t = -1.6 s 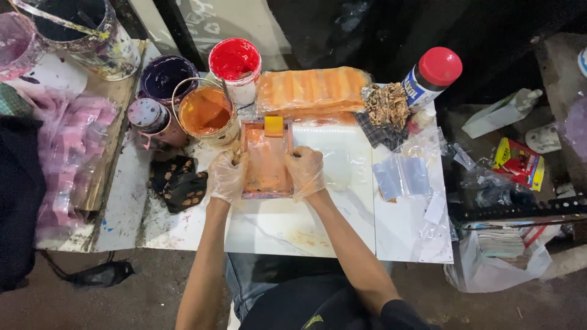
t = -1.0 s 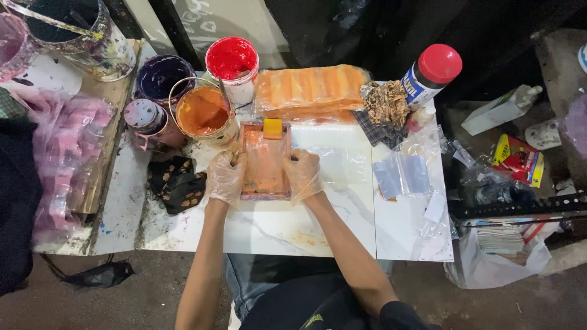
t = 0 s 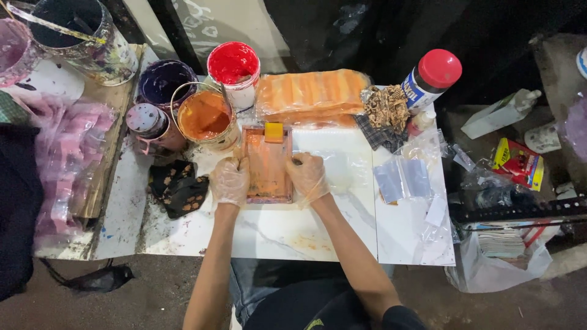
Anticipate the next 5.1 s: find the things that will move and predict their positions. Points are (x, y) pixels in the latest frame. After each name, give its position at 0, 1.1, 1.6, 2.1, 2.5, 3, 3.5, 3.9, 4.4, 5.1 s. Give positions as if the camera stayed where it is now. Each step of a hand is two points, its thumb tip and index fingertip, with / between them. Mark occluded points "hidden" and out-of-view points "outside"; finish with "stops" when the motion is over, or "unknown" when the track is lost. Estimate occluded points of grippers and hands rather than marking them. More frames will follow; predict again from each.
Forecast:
small yellow squeegee: (273, 132) hidden (261, 183) (255, 153) (265, 187) (268, 149) (261, 169) (261, 168) (263, 166) (265, 163)
right hand: (287, 158)/(289, 162) (275, 142)/(275, 143) (269, 180)/(270, 187) (260, 149)/(262, 155) (269, 184)/(274, 192) (270, 149)/(273, 153) (264, 168)/(268, 173) (262, 161)/(263, 169) (273, 151)/(273, 150) (264, 159)/(269, 157)

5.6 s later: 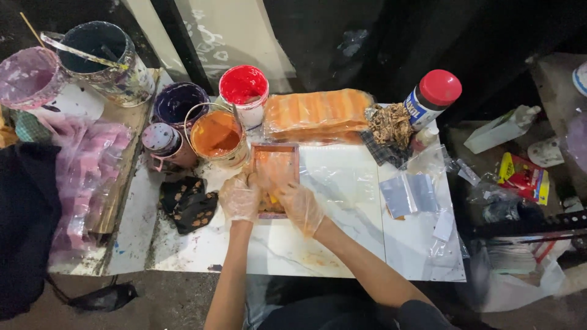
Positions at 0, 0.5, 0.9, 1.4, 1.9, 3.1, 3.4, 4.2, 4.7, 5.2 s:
small yellow squeegee: (273, 198) (270, 193) (268, 189) (270, 184) (275, 162) (271, 188) (276, 170) (271, 178) (269, 193) (271, 176)
right hand: (276, 193)/(279, 200) (279, 165)/(282, 173) (277, 188)/(277, 195) (274, 181)/(275, 187) (277, 162)/(278, 160) (273, 187)/(275, 189) (276, 172)/(281, 174) (274, 179)/(280, 178) (271, 187)/(272, 193) (283, 158)/(285, 163)

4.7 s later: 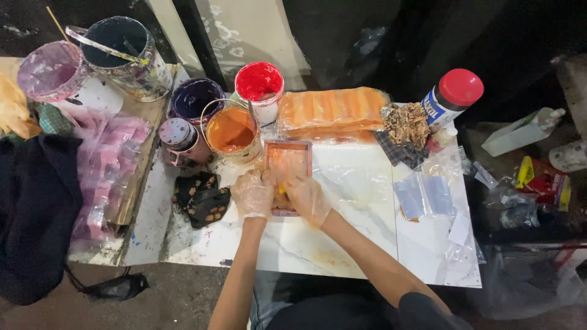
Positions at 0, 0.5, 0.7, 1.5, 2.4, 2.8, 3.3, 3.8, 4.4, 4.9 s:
small wooden screen-printing frame with orange ink: (288, 178) (288, 176) (288, 175) (287, 176) (286, 177) (285, 177) (286, 177) (285, 176) (292, 180) (315, 139)
small yellow squeegee: (282, 190) (284, 173) (285, 166) hidden (285, 150) (287, 148) stops
left hand: (265, 168)/(261, 178) (263, 170)/(260, 180) (264, 169)/(261, 180) (264, 169)/(261, 179) (264, 170)/(261, 179) (264, 170)/(259, 179) (270, 165)/(262, 168) (263, 165)/(257, 173) (271, 165)/(265, 174) (297, 125)/(288, 133)
right hand: (283, 184)/(284, 189) (295, 155)/(298, 160) (293, 170)/(293, 172) (283, 160)/(285, 164) (287, 151)/(286, 147) (292, 142)/(293, 133) (329, 146)/(323, 125) (323, 145)/(319, 123) (327, 144)/(321, 122) (345, 136)/(348, 130)

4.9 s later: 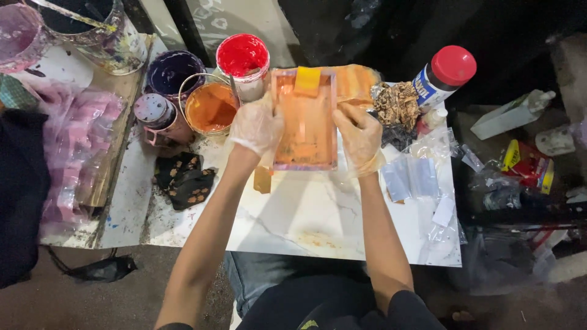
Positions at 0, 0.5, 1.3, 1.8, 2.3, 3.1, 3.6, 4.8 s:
small wooden screen-printing frame with orange ink: (304, 120) (324, 127) (294, 161) stops
small yellow squeegee: (307, 81) (307, 81) (307, 81) (307, 81) (307, 81) (305, 127) (306, 128) (293, 138)
left hand: (284, 105)/(275, 114) (290, 98)/(283, 108) (263, 146)/(260, 156) (262, 149)/(257, 149) (263, 150)/(259, 144) (272, 144)/(268, 137) (278, 153)/(271, 137) (278, 148)/(275, 141)
right hand: (334, 117)/(338, 112) (350, 131)/(352, 142) (316, 162)/(317, 170) (315, 160)/(317, 169) (315, 162)/(318, 169) (303, 127)/(303, 119) (303, 133)/(302, 127) (293, 147)/(288, 148)

